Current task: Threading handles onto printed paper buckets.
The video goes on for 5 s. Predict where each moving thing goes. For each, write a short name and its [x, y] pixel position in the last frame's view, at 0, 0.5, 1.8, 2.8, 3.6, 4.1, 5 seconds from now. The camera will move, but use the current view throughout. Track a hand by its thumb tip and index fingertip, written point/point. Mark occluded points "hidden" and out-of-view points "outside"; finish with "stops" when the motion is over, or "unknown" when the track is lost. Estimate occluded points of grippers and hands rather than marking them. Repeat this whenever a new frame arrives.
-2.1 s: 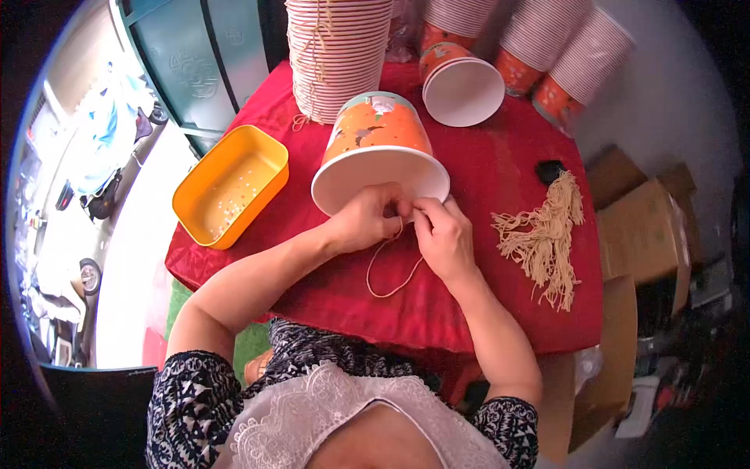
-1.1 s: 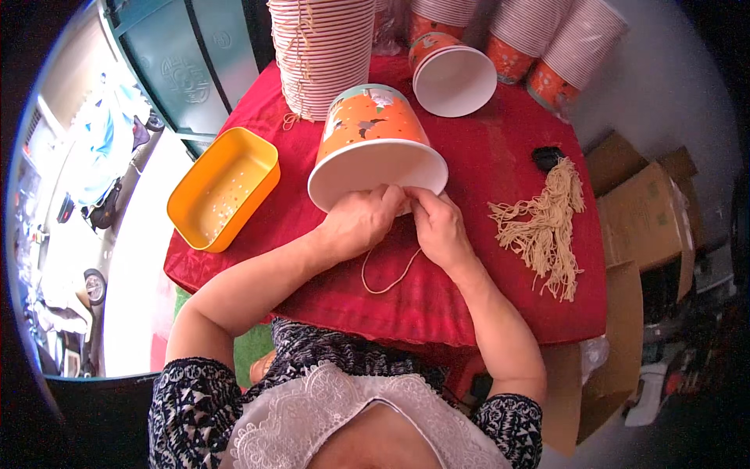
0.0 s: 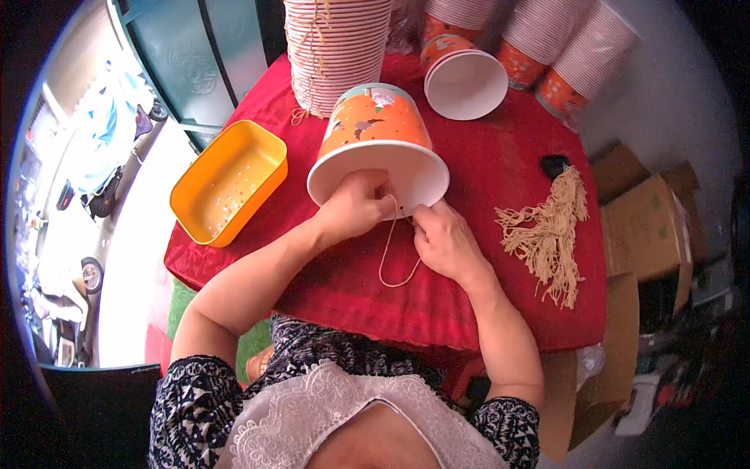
left hand: [390, 196]/[388, 194] [412, 205]/[407, 203] [400, 206]/[400, 202] [394, 211]/[395, 202] [394, 214]/[394, 207] stops
right hand: [422, 224]/[422, 220] [420, 222]/[420, 217] [416, 215]/[417, 207] [409, 207]/[412, 205] stops

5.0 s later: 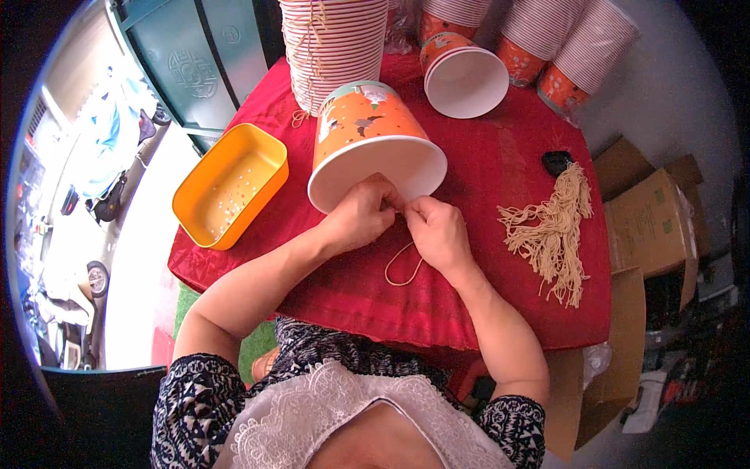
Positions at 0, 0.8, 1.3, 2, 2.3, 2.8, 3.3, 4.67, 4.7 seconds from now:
orange printed paper bucket: [374, 141] [372, 140] [370, 140] [372, 140] [370, 140] [375, 141] [412, 191] [359, 183] [359, 183]
beige handle string: [395, 284] [394, 285] [394, 285] [394, 284] [395, 280] [404, 272] hidden [449, 234] [449, 229]
left hand: [389, 213]/[398, 205] [392, 214]/[396, 208] [387, 210]/[389, 209] [392, 203]/[384, 202] [388, 201]/[381, 209] [404, 220]/[403, 208] [387, 283]/[406, 267] [315, 205]/[304, 167] [310, 196]/[299, 160]
right hand: [408, 207]/[407, 208] [409, 208]/[408, 209] [413, 214]/[414, 213] [419, 226]/[422, 227] [417, 223]/[422, 224] [430, 184]/[435, 195] [483, 156]/[487, 159] [514, 251]/[502, 269] [518, 246]/[505, 265]

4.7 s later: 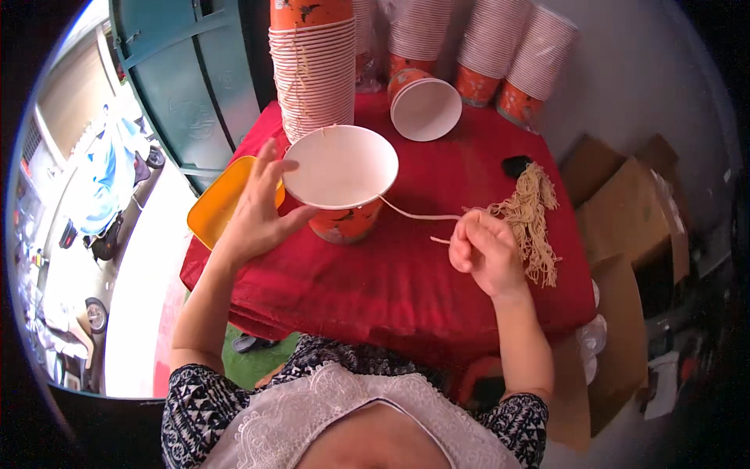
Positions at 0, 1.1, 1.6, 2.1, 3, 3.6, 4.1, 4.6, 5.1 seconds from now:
orange printed paper bucket: [341, 184] [341, 184] [341, 184] [341, 184] [341, 184] [337, 180] [334, 181] [358, 147] [361, 174]
beige handle string: [412, 217] [384, 197] [394, 202] [387, 185] [381, 183] [382, 184] [378, 183] [358, 144] [369, 199]
left hand: [306, 205]/[296, 177] [389, 252]/[379, 249] [357, 221]/[357, 222] [319, 171]/[316, 173] [334, 173]/[342, 167] [360, 205]/[358, 207] [354, 205]/[350, 203] [361, 204]/[357, 198] [369, 237]/[370, 236]
right hand: [471, 223]/[463, 240] [413, 239]/[403, 230] [394, 243]/[398, 246] [379, 232]/[388, 238] [371, 224]/[381, 230] [374, 216]/[376, 217] [388, 218]/[389, 196] [386, 207]/[393, 212] [398, 232]/[397, 233]

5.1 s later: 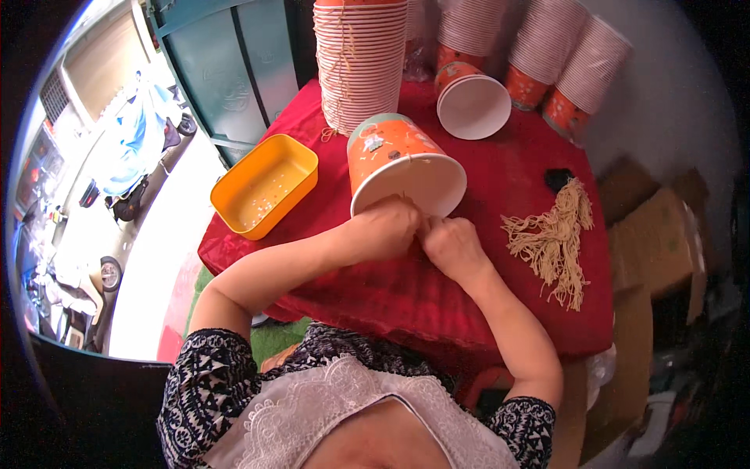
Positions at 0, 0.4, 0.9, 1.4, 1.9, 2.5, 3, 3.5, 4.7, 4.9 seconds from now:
orange printed paper bucket: [402, 168] [399, 167] [397, 168] [392, 167] [393, 169] [390, 170] [390, 168] [394, 166] [387, 166] [384, 166]
beige handle string: [405, 193] [395, 190] [387, 188] [383, 180] [400, 218] [399, 243] [398, 244] [403, 240] [395, 229] [394, 230]
left hand: [401, 233]/[402, 232] [413, 226]/[418, 215] [416, 223]/[407, 225] [419, 223]/[409, 229] [418, 235]/[416, 228] [413, 228]/[413, 224] [417, 227]/[419, 222] [418, 226]/[418, 218] [405, 230]/[407, 224] [405, 231]/[409, 223]
right hand: [431, 232]/[431, 232] [431, 232]/[429, 230] [427, 235]/[428, 226] [440, 227]/[433, 208] [436, 228]/[428, 213] [433, 234]/[433, 236] [424, 225]/[425, 212] stops

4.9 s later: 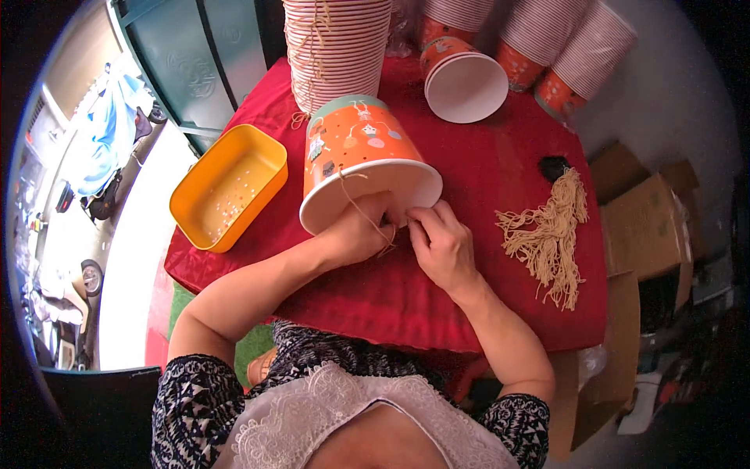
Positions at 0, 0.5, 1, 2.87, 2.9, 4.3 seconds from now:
beige handle string: [377, 229] [379, 227] [380, 227] [381, 222] [382, 222] [377, 199]
left hand: [390, 228]/[394, 220] [393, 232]/[400, 224] [384, 230]/[389, 214] [377, 218]/[378, 210] [377, 219]/[378, 211] [391, 231]/[395, 222]
right hand: [415, 222]/[415, 212] [416, 223]/[413, 209] [414, 223]/[410, 210] [414, 238]/[414, 229] [415, 238]/[414, 229] [407, 231]/[406, 225]

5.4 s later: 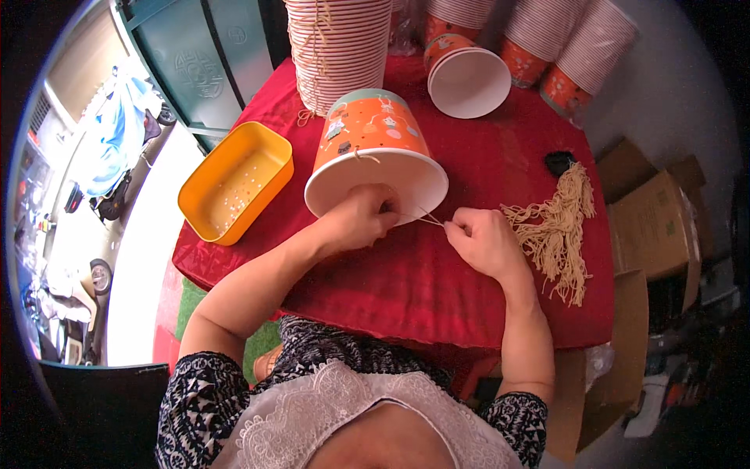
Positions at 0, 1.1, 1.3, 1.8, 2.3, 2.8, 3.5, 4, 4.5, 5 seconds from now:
beige handle string: [429, 218] [386, 207] [384, 206] [386, 203] [385, 209] [385, 206] [387, 206] [389, 206] [388, 205] [389, 197]
left hand: [397, 221]/[395, 219] [394, 221]/[397, 213] [394, 223]/[396, 217] [402, 221]/[401, 218] [404, 225]/[407, 219] [402, 220]/[404, 217] [404, 220]/[404, 218] [407, 215]/[404, 217] [409, 214]/[405, 218] [397, 205]/[401, 211]
right hand: [452, 219]/[461, 226] [415, 221]/[416, 212] [414, 224]/[415, 212] [418, 224]/[420, 217] [415, 223]/[417, 212] [419, 229]/[422, 220] [408, 230]/[412, 212] [416, 227]/[419, 218] [411, 224]/[416, 215] [415, 218]/[415, 216]

